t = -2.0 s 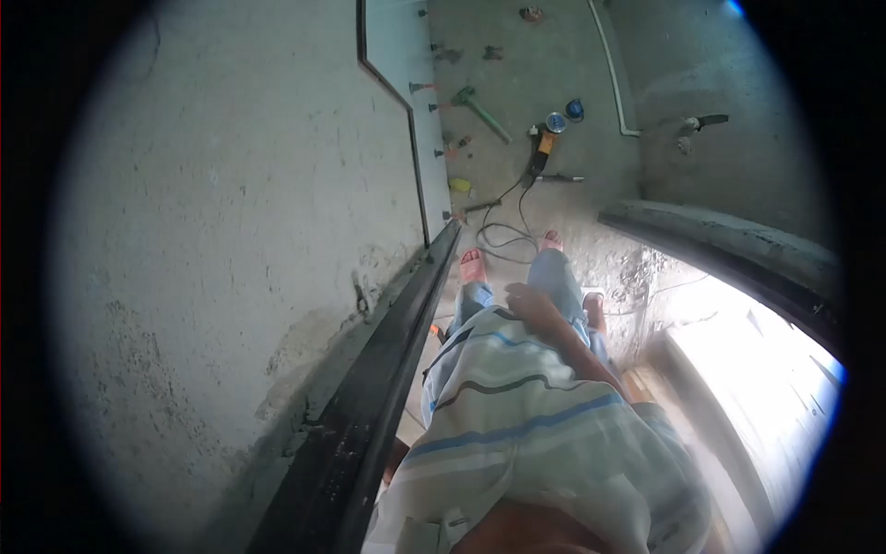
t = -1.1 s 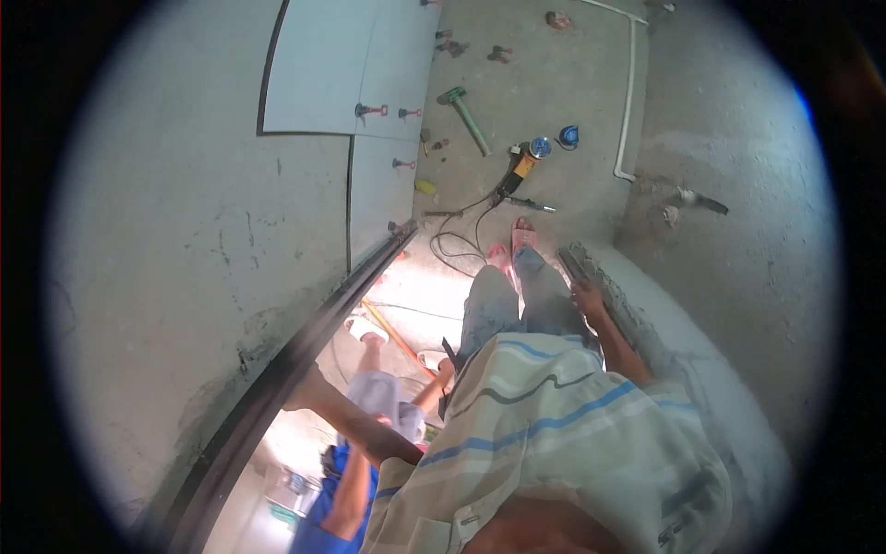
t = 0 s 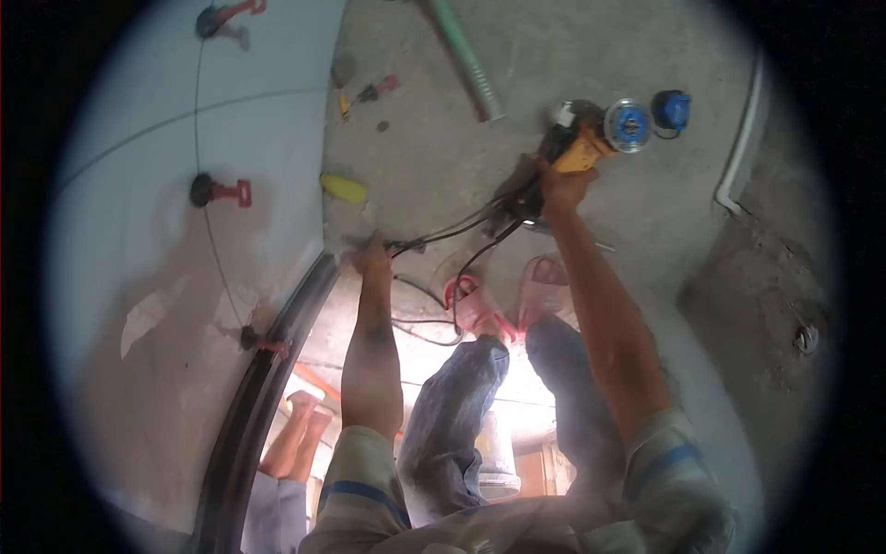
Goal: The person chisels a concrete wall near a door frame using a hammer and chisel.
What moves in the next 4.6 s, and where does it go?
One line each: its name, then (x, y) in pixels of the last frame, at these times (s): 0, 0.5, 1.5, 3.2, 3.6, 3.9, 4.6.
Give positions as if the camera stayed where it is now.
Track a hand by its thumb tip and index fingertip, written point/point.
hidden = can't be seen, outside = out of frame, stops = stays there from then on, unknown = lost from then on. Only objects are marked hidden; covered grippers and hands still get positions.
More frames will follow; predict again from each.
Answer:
orange and black angle grinder: (579, 155) (500, 209) (416, 176) stops
claw hammer with black grip: (543, 226) (543, 226) hidden hidden outside outside outside
steel chisel: (390, 247) (335, 282) (351, 315) hidden hidden hidden hidden
left hand: (376, 229)/(372, 237) (353, 280)/(339, 277) (381, 319)/(373, 307) unknown
right hand: (538, 157)/(581, 166) (472, 229)/(495, 206) (521, 231)/(519, 200) unknown

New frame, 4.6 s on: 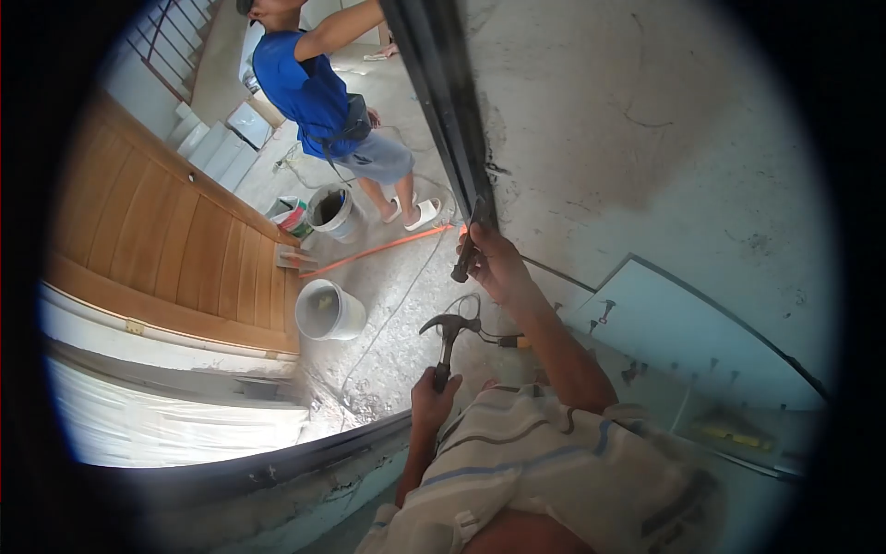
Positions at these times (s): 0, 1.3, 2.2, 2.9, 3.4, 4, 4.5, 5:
claw hammer with black grip: (444, 360) (454, 304) (460, 286) (487, 312) (466, 259) (467, 328) (423, 332) (434, 329)
steel chisel: (471, 240) (511, 200) (494, 191) (499, 181) (496, 179) (500, 191) (515, 210) (510, 161)
left hand: (456, 376)/(445, 380) (454, 322)/(445, 313) (472, 306)/(450, 292) (491, 307)/(463, 300) (483, 277)/(459, 279) (477, 335)/(458, 330) (428, 340)/(421, 357) (437, 338)/(430, 352)
right hand: (477, 228)/(471, 235) (515, 185)/(504, 189) (493, 171)/(488, 178) (492, 164)/(489, 172) (491, 162)/(489, 168) (504, 181)/(497, 182) (509, 208)/(503, 198) (496, 163)/(498, 153)

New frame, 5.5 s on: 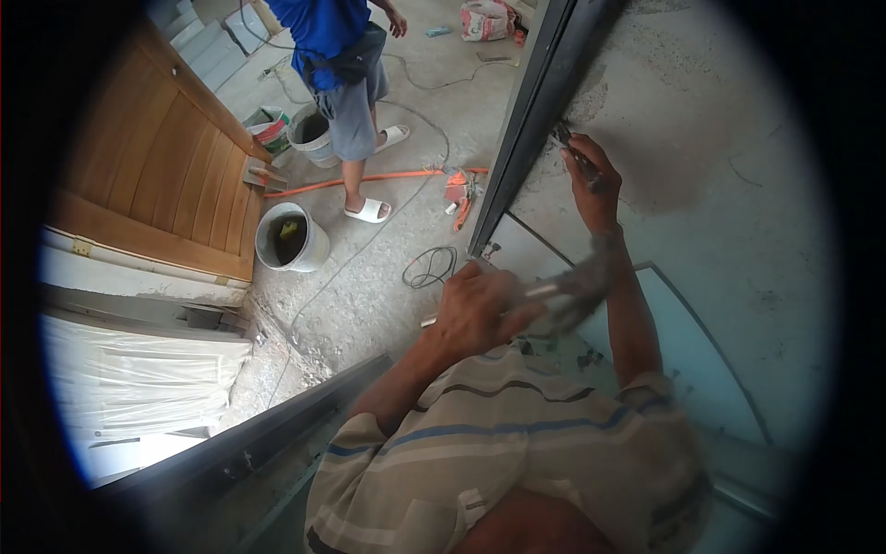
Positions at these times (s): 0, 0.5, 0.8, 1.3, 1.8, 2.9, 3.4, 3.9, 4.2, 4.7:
claw hammer with black grip: (526, 296) (580, 311) (553, 252) (588, 342) (557, 251) (554, 190) (460, 199) (472, 291) (515, 301) (583, 349)
steel chisel: (579, 157) (578, 149) (584, 151) (593, 162) (590, 158) hidden hidden (698, 389) (700, 493) (592, 499)
left hand: (535, 313)/(510, 297) (579, 313)/(544, 284) (564, 268)/(531, 260) (593, 325)/(562, 306) (582, 271)/(553, 258) (581, 207)/(546, 204) (476, 223)/(474, 231) (485, 305)/(470, 306) (517, 321)/(507, 313) (570, 368)/(569, 361)
right hand: (566, 155)/(574, 144) (563, 141)/(569, 131) (572, 150)/(578, 139) (581, 163)/(587, 152) (581, 158)/(587, 146) (569, 140)/(576, 129) (569, 149)/(565, 135) (697, 380)/(696, 377) (711, 492)/(705, 493) (602, 493)/(598, 493)

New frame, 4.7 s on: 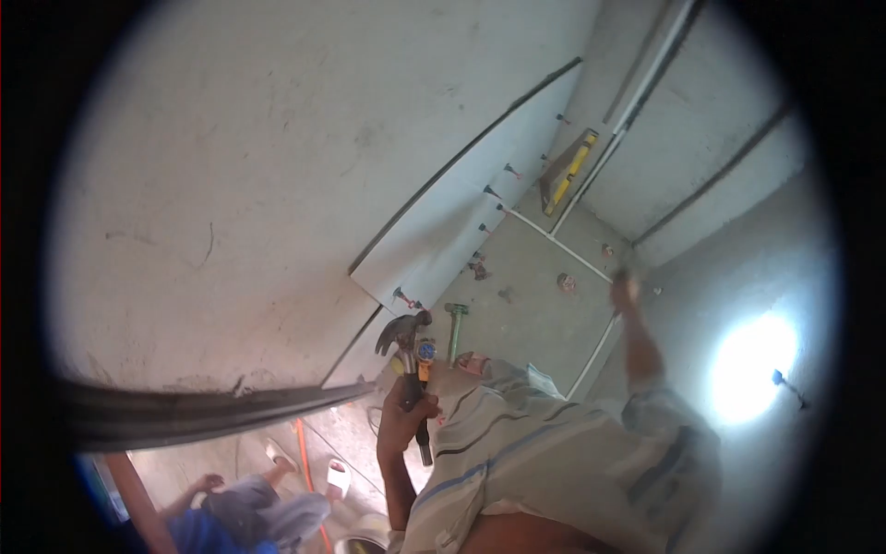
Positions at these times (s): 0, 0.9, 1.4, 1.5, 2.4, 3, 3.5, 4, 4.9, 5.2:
claw hammer with black grip: (413, 384) (383, 506) (357, 492) (361, 495) (370, 521) (331, 527) (236, 517) (228, 511) (362, 514) (371, 511)
steel chisel: (622, 281) (222, 405) (233, 404) (236, 399) (235, 395) (212, 409) (207, 409) (207, 411) (253, 435) (270, 431)
left hand: (431, 399)/(424, 398) (404, 505)/(411, 512) (369, 497)/(367, 503) (371, 494)/(370, 501) (377, 514)/(386, 514) (339, 523)/(345, 522) (252, 513)/(255, 525) (243, 503)/(242, 515) (370, 513)/(380, 516) (375, 506)/(379, 512)
right hand: (615, 272)/(615, 274) (223, 416)/(218, 410) (239, 406)/(230, 402) (237, 401)/(229, 391) (238, 401)/(229, 392) (215, 410)/(207, 405) (219, 420)/(212, 411) (222, 423)/(213, 418) (261, 442)/(249, 435) (272, 434)/(260, 432)

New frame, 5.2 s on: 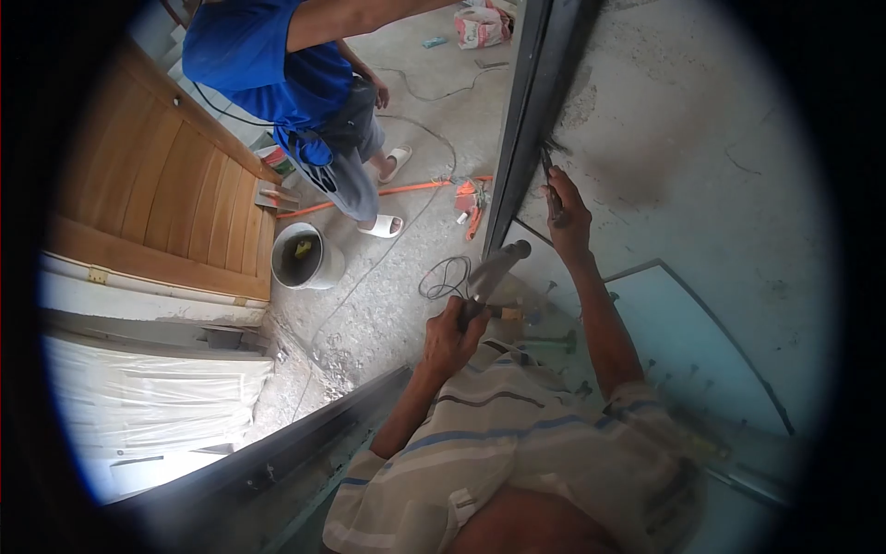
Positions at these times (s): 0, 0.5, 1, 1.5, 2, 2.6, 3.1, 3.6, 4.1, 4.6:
claw hammer with black grip: (472, 305) (487, 326) (468, 314) (476, 310) (481, 260) (493, 210) (489, 201) (492, 210) (495, 210) (519, 270)
steel chisel: (552, 190) (560, 235) (516, 330) (592, 257) (587, 233) (621, 291) (614, 291) (604, 292) (598, 194) (594, 183)
left hand: (485, 312)/(469, 313) (499, 336)/(482, 337) (484, 327)/(474, 326) (491, 313)/(481, 315) (491, 264)/(484, 257) (504, 215)/(488, 201) (505, 208)/(494, 198) (512, 214)/(502, 209) (513, 213)/(504, 210) (525, 279)/(508, 274)
right hand: (547, 191)/(552, 178) (556, 238)/(557, 229) (510, 334)/(510, 329) (587, 266)/(589, 255) (576, 235)/(583, 227) (607, 296)/(611, 287) (769, 511)/(781, 512) (604, 304)/(614, 291) (578, 194)/(585, 186) (576, 187)/(581, 178)

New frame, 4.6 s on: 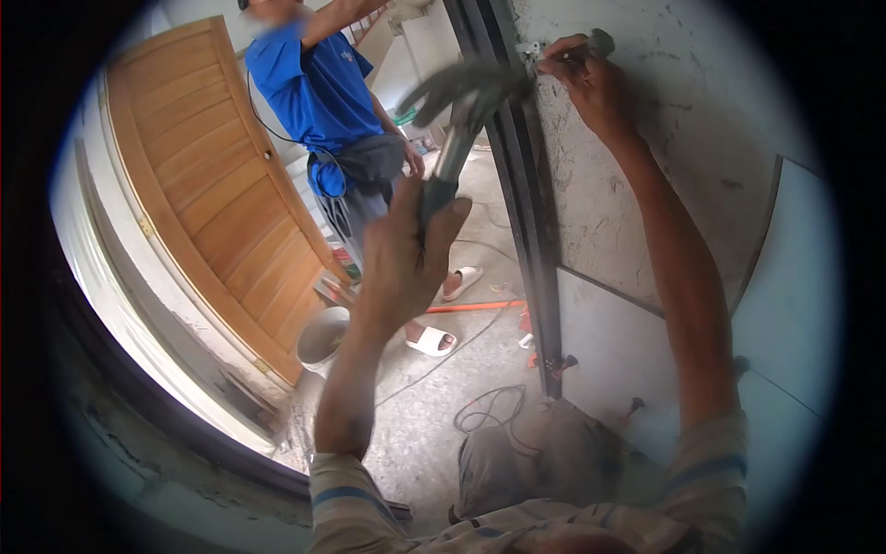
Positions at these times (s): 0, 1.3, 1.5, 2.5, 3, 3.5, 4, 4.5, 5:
claw hammer with black grip: (443, 180) (276, 164) (302, 205) (388, 113) (447, 67) (346, 206) (382, 190) (368, 159) (439, 112)
steel chisel: (572, 54) (580, 57) (553, 50) (544, 40) (529, 47) (563, 57) (561, 55) (532, 52) (507, 51)
left hand: (460, 203)/(434, 208) (289, 170)/(310, 187) (299, 210)/(321, 236) (511, 10)/(432, 2) (486, 102)/(434, 83) (350, 223)/(353, 238) (396, 209)/(382, 216) (414, 175)/(381, 167) (439, 159)/(413, 155)
right hand: (544, 63)/(552, 58) (558, 69)/(551, 60) (536, 70)/(526, 67) (519, 64)/(535, 55) (515, 67)/(527, 62) (538, 67)/(543, 60) (530, 67)/(537, 58) (513, 71)/(520, 56) (492, 72)/(501, 56)

